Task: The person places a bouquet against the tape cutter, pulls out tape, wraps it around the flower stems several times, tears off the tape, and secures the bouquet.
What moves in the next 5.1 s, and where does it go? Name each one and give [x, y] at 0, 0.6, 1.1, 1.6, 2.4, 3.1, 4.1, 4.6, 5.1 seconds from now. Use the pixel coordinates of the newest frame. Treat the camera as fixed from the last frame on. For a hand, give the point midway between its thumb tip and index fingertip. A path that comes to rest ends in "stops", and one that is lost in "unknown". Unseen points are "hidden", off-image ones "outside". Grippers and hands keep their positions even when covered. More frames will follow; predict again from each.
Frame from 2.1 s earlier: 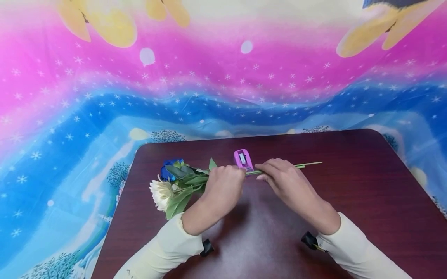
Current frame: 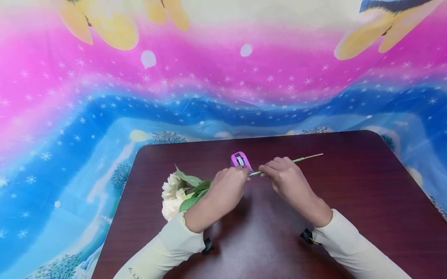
bouquet of blue and cream flowers: [197, 190] [199, 187] [200, 186] [199, 187] [199, 185] [198, 185] [201, 182] [197, 186] [200, 182]

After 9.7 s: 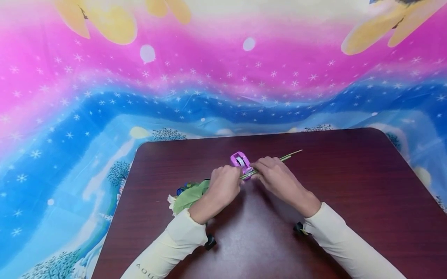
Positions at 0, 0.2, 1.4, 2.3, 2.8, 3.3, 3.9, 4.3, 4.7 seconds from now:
bouquet of blue and cream flowers: [200, 191] [200, 191] [203, 190] [202, 200] [201, 197] [205, 193] [207, 192] stops

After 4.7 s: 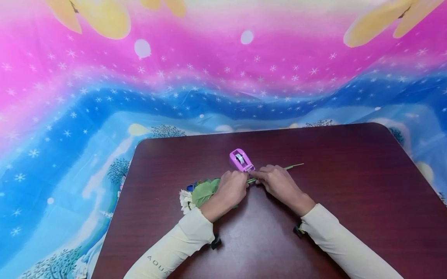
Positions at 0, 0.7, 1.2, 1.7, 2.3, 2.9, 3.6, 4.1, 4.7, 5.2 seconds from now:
bouquet of blue and cream flowers: [208, 189] [208, 186] [208, 184] [210, 182] [204, 171] [201, 173] [198, 171] [198, 171] [202, 165] [214, 144]
left hand: [247, 184] [243, 184] [243, 184] [246, 184] [243, 176] [241, 176] [239, 171] [242, 173] [246, 168] [250, 166]

